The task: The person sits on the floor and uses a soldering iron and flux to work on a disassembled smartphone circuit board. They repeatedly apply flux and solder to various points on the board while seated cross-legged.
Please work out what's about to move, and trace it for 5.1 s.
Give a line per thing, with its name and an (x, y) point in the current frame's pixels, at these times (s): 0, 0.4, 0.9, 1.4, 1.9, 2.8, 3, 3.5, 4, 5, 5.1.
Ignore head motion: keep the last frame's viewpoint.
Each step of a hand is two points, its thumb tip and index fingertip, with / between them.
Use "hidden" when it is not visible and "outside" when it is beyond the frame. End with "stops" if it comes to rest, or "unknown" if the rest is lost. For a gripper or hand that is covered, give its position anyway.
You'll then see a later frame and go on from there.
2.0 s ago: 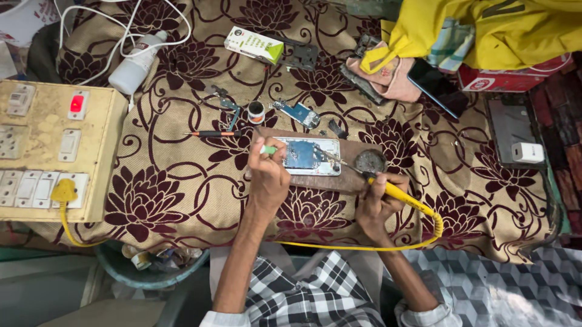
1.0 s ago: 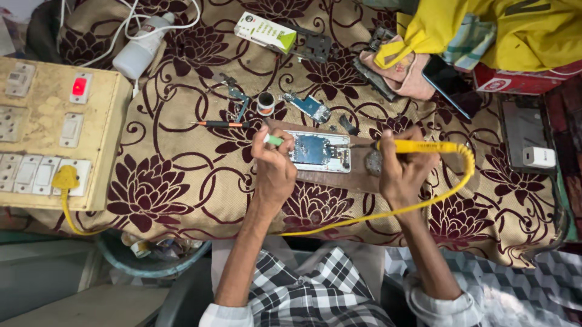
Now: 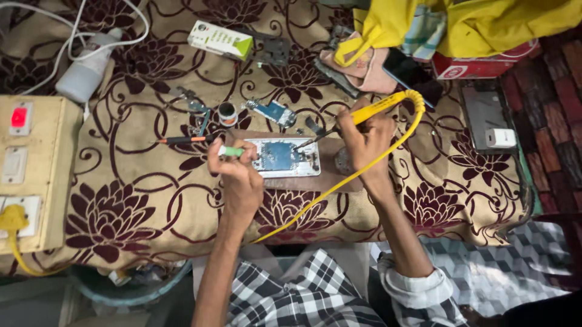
yellow soldering iron: (356, 117) (348, 115) (348, 116) (354, 127) (376, 183) (365, 192) (362, 189) (363, 190) (363, 188) (360, 189) (361, 183)
green-handled screwdriver: (233, 152) (231, 154) (229, 151) (231, 153) (227, 155) (229, 152) (232, 154) (233, 155) (218, 155) (206, 152) (208, 154)
left hand: (244, 163)/(221, 143) (242, 155)/(224, 142) (240, 160)/(222, 141) (238, 159)/(226, 146) (237, 153)/(220, 145) (238, 154)/(220, 141) (240, 156)/(223, 143) (240, 156)/(227, 144) (228, 151)/(210, 145) (219, 150)/(196, 138) (221, 151)/(197, 140)
right hand: (339, 113)/(344, 124) (334, 113)/(342, 126) (332, 112)/(339, 126) (345, 120)/(343, 132) (370, 173)/(366, 174) (362, 185)/(364, 183) (360, 181)/(360, 180) (357, 180)/(359, 182) (359, 178)/(360, 183) (355, 178)/(359, 181) (356, 171)/(358, 179)

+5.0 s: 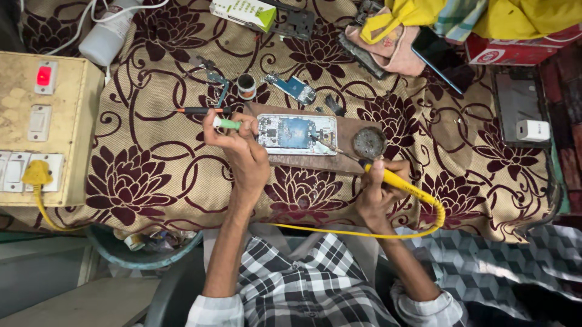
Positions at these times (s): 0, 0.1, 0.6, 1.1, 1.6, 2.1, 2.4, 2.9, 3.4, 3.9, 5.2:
yellow soldering iron: (383, 175) (384, 169) (378, 157) (370, 160) (368, 175) (375, 172) (383, 157) (420, 187) (450, 201) (476, 223) (414, 247)
green-handled screwdriver: (229, 124) (231, 127) (230, 126) (231, 125) (234, 126) (236, 126) (246, 127) (235, 126) (227, 130) (360, 141) (321, 208)
round dark flux tin: (368, 143) (368, 143) (368, 143) (368, 143) (368, 143) (368, 143) (368, 143) (368, 143) (368, 143) (370, 143) (332, 167)
left hand: (242, 123)/(221, 109) (244, 124)/(221, 111) (246, 138)/(220, 112) (246, 132)/(224, 113) (246, 133)/(227, 114) (250, 129)/(231, 115) (253, 138)/(245, 129) (249, 131)/(228, 113) (242, 129)/(202, 112) (384, 162)/(348, 135) (335, 186)/(313, 154)
right hand: (379, 163)/(382, 167) (380, 156)/(381, 164) (373, 139)/(375, 157) (358, 140)/(357, 153) (365, 156)/(367, 172) (371, 158)/(366, 170) (382, 139)/(373, 162) (433, 175)/(415, 182) (464, 189)/(444, 194) (493, 212)/(474, 213) (417, 229)/(408, 233)

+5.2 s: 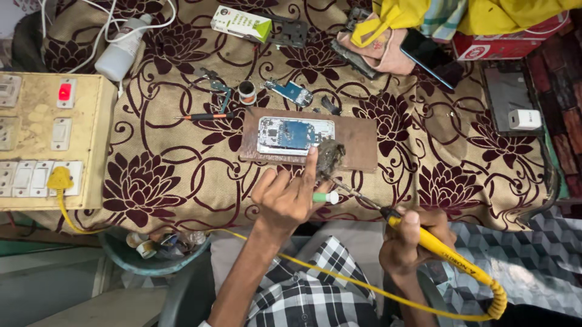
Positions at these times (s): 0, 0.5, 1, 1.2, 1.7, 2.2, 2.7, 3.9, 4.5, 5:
yellow soldering iron: (411, 232) (411, 228) (423, 222) (426, 229) (429, 227) (433, 231) (435, 234) (456, 222) (380, 192) (374, 189)
green-handled screwdriver: (321, 197) (324, 203) (329, 212) (332, 213) (333, 218) (333, 224) (337, 225) (324, 161) (227, 130) (217, 132)
round dark flux tin: (329, 158) (330, 165) (331, 168) (339, 171) (336, 172) (337, 177) (342, 183) (354, 151) stops
left hand: (333, 176)/(311, 146) (344, 186)/(311, 152) (332, 182)/(313, 161) (343, 189)/(318, 162) (331, 187)/(318, 168) (335, 192)/(319, 173) (336, 196)/(324, 175) (346, 154)/(324, 142) (239, 128)/(240, 124) (231, 125)/(227, 127)
right hand: (413, 213)/(406, 220) (416, 218)/(413, 213) (424, 201)/(415, 219) (432, 214)/(424, 218) (431, 207)/(422, 217) (439, 216)/(439, 218) (444, 220)/(435, 220) (461, 217)/(456, 206) (368, 195)/(374, 179) (358, 193)/(373, 174)

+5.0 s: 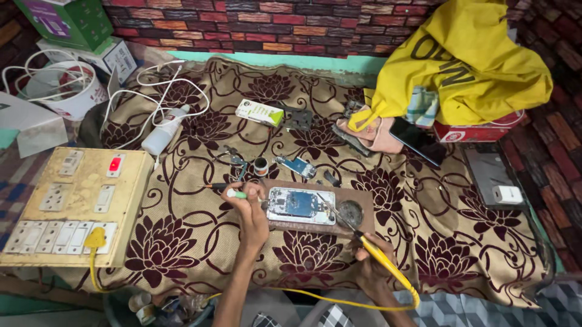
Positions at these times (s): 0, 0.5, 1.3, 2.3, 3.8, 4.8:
yellow soldering iron: (373, 249) (378, 248) (384, 241) (380, 244) (385, 236) (381, 237)
green-handled screwdriver: (239, 194) (237, 197) (240, 196) (241, 201) (260, 200) (260, 200)
left hand: (251, 189)/(247, 191) (246, 191)/(245, 192) (254, 193)/(249, 192) (253, 195)/(252, 194) (272, 197)/(268, 200) (271, 197)/(269, 201)
right hand: (358, 252)/(371, 235) (366, 249)/(374, 236) (376, 238)/(379, 230) (374, 238)/(377, 236) (381, 232)/(380, 229) (377, 233)/(378, 231)

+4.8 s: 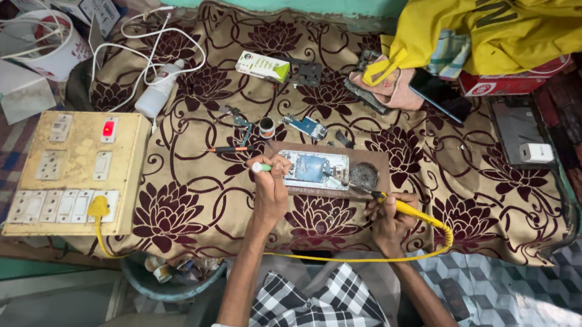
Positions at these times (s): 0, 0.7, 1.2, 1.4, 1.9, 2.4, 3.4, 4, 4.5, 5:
yellow soldering iron: (395, 204) (399, 204) (394, 210) (388, 217) (401, 196) (393, 199) (391, 206) (397, 201) (392, 200) (390, 198)
left hand: (275, 163)/(274, 168) (275, 167)/(271, 169) (273, 167)/(270, 169) (273, 167)/(270, 170) (273, 166)/(270, 170) (265, 167)/(266, 167) (277, 154)/(280, 155) (274, 162)/(275, 164) stops
right hand: (391, 200)/(391, 197) (393, 198)/(395, 196) (386, 206)/(392, 202) (383, 218)/(386, 208) (406, 191)/(403, 189) (390, 195)/(392, 187) (385, 199)/(385, 195) (395, 192)/(391, 191) (390, 191)/(387, 191) (387, 190)/(385, 189)

